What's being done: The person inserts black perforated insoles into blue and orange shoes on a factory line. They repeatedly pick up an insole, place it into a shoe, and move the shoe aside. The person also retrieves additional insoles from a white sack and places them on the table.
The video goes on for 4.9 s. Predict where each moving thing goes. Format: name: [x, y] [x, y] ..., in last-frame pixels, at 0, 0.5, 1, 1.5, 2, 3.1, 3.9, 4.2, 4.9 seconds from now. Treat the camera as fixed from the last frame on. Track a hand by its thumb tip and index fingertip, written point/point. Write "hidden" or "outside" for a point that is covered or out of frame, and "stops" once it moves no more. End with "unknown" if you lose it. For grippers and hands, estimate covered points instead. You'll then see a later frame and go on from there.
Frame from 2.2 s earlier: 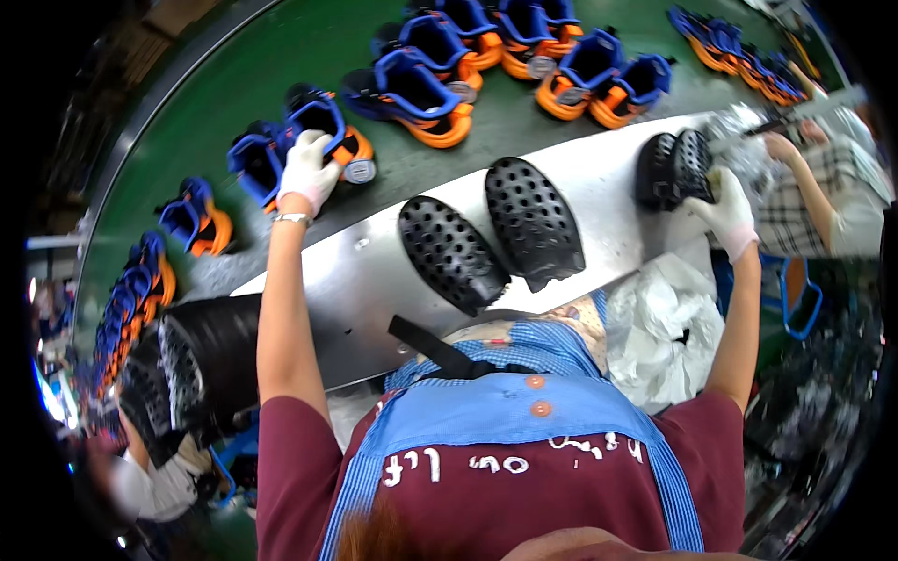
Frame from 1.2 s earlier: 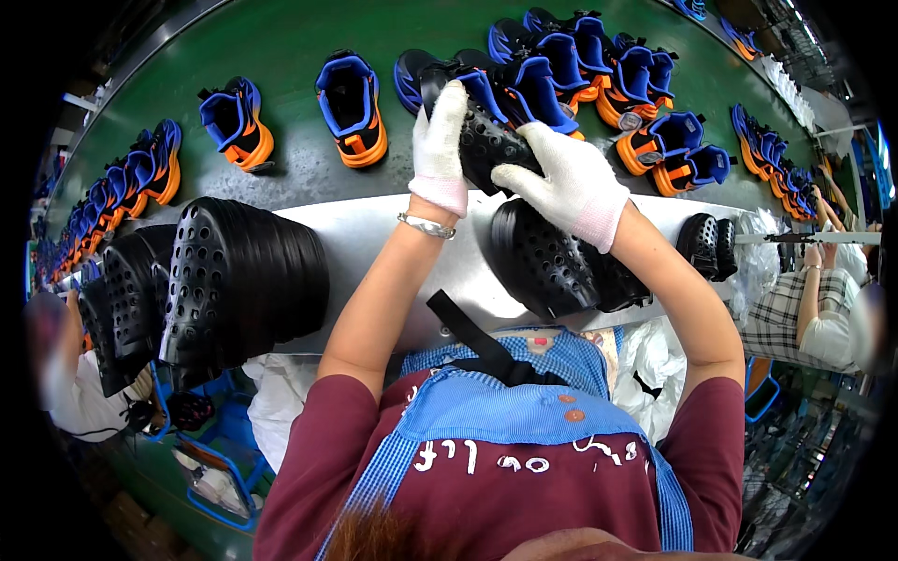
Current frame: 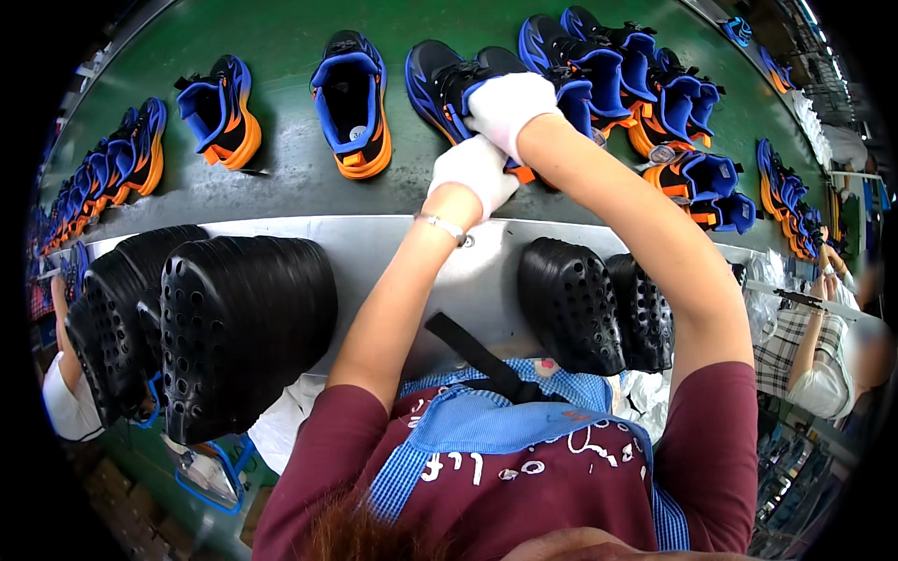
black perforated insole: hidden hidden hidden [732, 286] [738, 290] [731, 297] [717, 274] [613, 219] [557, 129]
blue and orange shoe with tag: [452, 95] [443, 96] [447, 108] [377, 88] stops
blue and orange shoe: [502, 63] [502, 63] [502, 63] [502, 63] [502, 63] [502, 63] [502, 63] [502, 63] [475, 86]
left hand: [521, 168]/[503, 156] [504, 170]/[497, 164] [479, 152]/[463, 144] [511, 166]/[511, 117] [518, 160]/[527, 116] [509, 167]/[513, 117] [668, 242]/[664, 194] [626, 217]/[631, 201] [549, 183]/[541, 137]
right hand: [485, 118]/[485, 115] [480, 103]/[474, 99] [688, 183]/[683, 169] [725, 302]/[738, 297] [729, 309]/[742, 308] [724, 310]/[735, 312] [706, 335]/[741, 314] [633, 305]/[652, 245] [591, 141]/[604, 135]

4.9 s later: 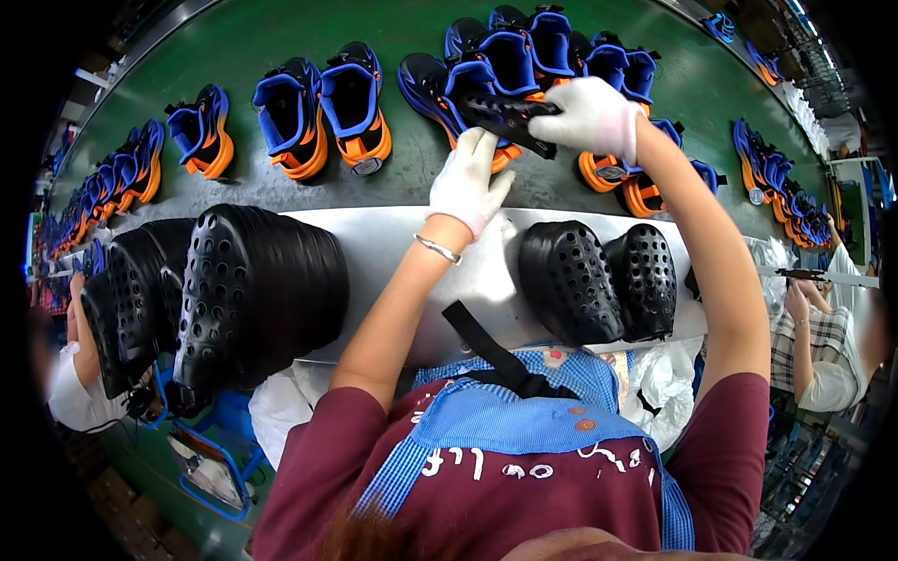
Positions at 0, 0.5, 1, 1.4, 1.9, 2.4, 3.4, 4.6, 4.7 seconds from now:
black perforated insole: hidden hidden hidden hidden hidden [719, 267] [715, 264] [626, 190] [604, 188]
blue and orange shoe: [449, 98] [445, 103] [436, 104] [438, 100] [385, 99] stops
blue and orange shoe with tag: [502, 62] [502, 62] [502, 62] [502, 62] [502, 62] [469, 69] [565, 125] [554, 106] [554, 106]
blue and orange shoe: [662, 189] [662, 189] [662, 189] [662, 189] [662, 189] [660, 177] [703, 164] stops
left hand: [511, 173]/[499, 131] [498, 167]/[493, 156] [500, 166]/[488, 165] [501, 150]/[473, 150] [512, 103]/[515, 62] [512, 86]/[499, 69] [560, 142]/[562, 110] [612, 142]/[627, 147] [593, 142]/[601, 146]
right hand: [539, 125]/[557, 121] [525, 117]/[556, 123] [444, 112]/[450, 107] [447, 114]/[455, 109] [702, 207]/[697, 201] [634, 153]/[632, 139] [708, 286]/[720, 272] [660, 253]/[650, 197] [631, 228]/[628, 187]

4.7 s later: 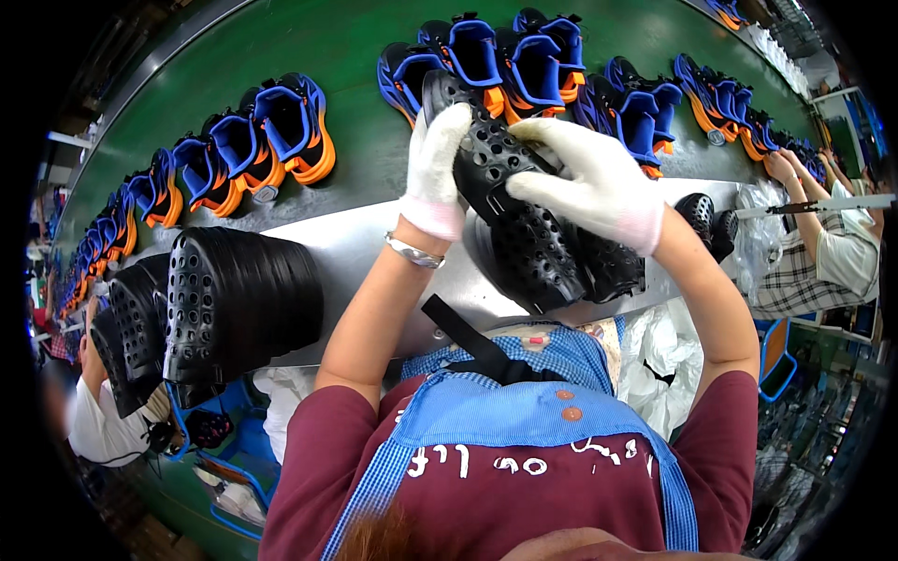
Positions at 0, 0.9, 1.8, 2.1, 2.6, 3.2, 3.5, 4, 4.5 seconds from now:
black perforated insole: [480, 147] [438, 88] hidden hidden hidden hidden hidden hidden hidden
black perforated insole: hidden hidden hidden hidden [723, 222] [748, 212] [613, 138] [488, 126] [507, 74]
blue and orange shoe with tag: [413, 81] [412, 85] [419, 84] [414, 95] [385, 95] stops
blue and orange shoe: [470, 56] [470, 56] [470, 56] [470, 56] [470, 56] [470, 56] [470, 56] [470, 56] [438, 59]
left hand: [454, 104]/[473, 105] [457, 135]/[441, 116] [461, 135]/[432, 140] [434, 125]/[414, 130] [411, 118]/[401, 86] [444, 105]/[438, 82] [584, 121]/[593, 100] [486, 108]/[497, 103] [483, 103]/[460, 79]
right hand: [515, 182]/[518, 140] [460, 88]/[480, 81] [411, 99]/[420, 96] [666, 135]/[663, 123] [713, 235]/[727, 229] [743, 229]/[755, 226] [649, 193]/[658, 138] [522, 152]/[550, 135] [521, 77]/[553, 87]

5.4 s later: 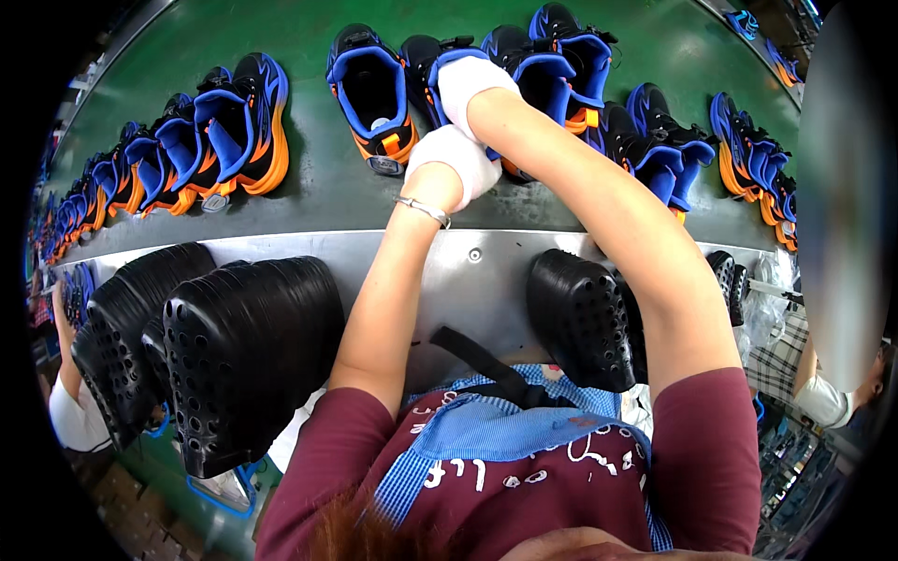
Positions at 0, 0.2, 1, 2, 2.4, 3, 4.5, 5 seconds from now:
black perforated insole: hidden hidden hidden [709, 274] [714, 283] [715, 280] [732, 237] [678, 190]
blue and orange shoe: [438, 81] [436, 80] [392, 76] stops
blue and orange shoe with tag: [533, 84] [533, 84] [528, 86] [596, 158] stops
blue and orange shoe: [673, 137] [673, 137] [678, 110] [706, 140] stops
left hand: [494, 160]/[478, 158] [497, 157]/[475, 156] [558, 114]/[559, 63] [600, 172]/[597, 137] [604, 180]/[601, 151] [594, 168]/[590, 146] [709, 244]/[698, 241] [644, 225]/[654, 220]
right hand: [452, 98]/[450, 94] [446, 97]/[453, 94] [664, 146]/[658, 141] [703, 303]/[718, 289] [717, 306]/[730, 298] [708, 304]/[719, 296] [727, 291]/[733, 275] [669, 242]/[677, 226]

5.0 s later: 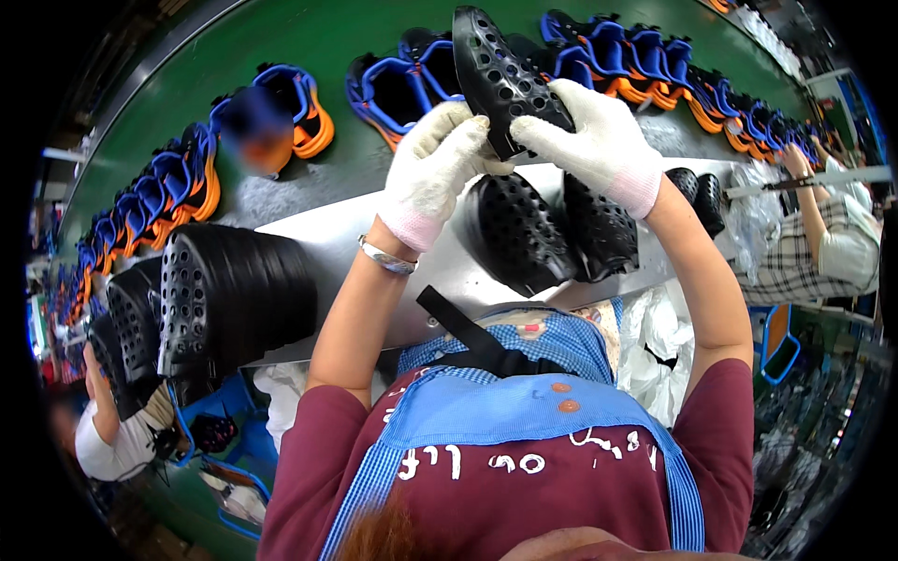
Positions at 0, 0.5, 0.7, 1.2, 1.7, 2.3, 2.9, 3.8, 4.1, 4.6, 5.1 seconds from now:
black perforated insole: [505, 81] [432, 106] hidden hidden hidden hidden hidden hidden hidden hidden hidden
black perforated insole: hidden hidden hidden hidden hidden [722, 211] [716, 205] [718, 208] [735, 191] [551, 129] [525, 114]
blue and orange shoe with tag: [390, 98] [391, 100] [385, 102] [387, 111] [388, 106] [334, 83] stops
blue and orange shoe: [435, 65] [435, 65] [435, 65] [435, 65] [435, 65] [435, 65] [491, 94] [480, 85] stops
left hand: [476, 122]/[496, 118] [439, 147]/[427, 129] [442, 142]/[430, 134] [442, 162]/[421, 160] [430, 150]/[410, 151] [441, 102]/[424, 68] [526, 132]/[499, 118] [501, 144]/[489, 107] [514, 110]/[490, 79] [549, 124]/[560, 118] [540, 118]/[541, 132]
right hand: [515, 129]/[548, 124] [453, 107]/[477, 95] [414, 105]/[427, 96] [361, 88]/[381, 108] [437, 124]/[445, 114] [746, 215]/[745, 213] [712, 230]/[725, 219] [711, 226]/[727, 217] [726, 213]/[743, 199] [592, 186]/[591, 140] [557, 147]/[586, 147]

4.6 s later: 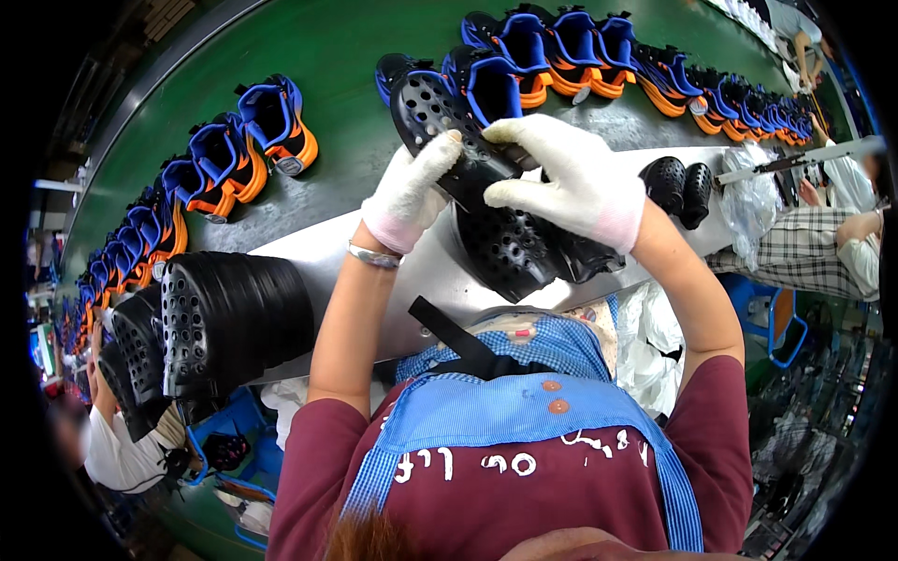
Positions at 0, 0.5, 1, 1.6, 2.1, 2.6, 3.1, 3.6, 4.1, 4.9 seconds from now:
black perforated insole: [452, 137] [443, 123] [432, 99] hidden hidden hidden hidden hidden hidden hidden
black perforated insole: hidden hidden hidden hidden hidden [680, 187] [674, 189] [670, 138] [490, 147] [475, 92]
blue and orange shoe: [401, 81] [401, 81] [418, 96] [413, 94] [404, 99] [364, 101] [346, 113] stops
blue and orange shoe with tag: [485, 87] [485, 87] [485, 87] [485, 87] [485, 87] [485, 87] [474, 97] [471, 85] [471, 85] [449, 88]
left hand: [449, 132]/[471, 121] [457, 125]/[468, 137] [462, 148]/[451, 130] [466, 149]/[448, 152] [458, 149]/[443, 146] [409, 119]/[401, 91] [486, 127]/[479, 120] [522, 96]/[518, 83] [468, 97]/[485, 88] [498, 145]/[485, 118]
right hand: [496, 190]/[498, 140] [475, 152]/[512, 146] [444, 97]/[480, 87] [436, 110]/[434, 105] [411, 104]/[424, 99] [689, 190]/[699, 176] [672, 215]/[689, 202] [673, 195]/[699, 162] [516, 187]/[531, 144] [485, 94]/[504, 91]

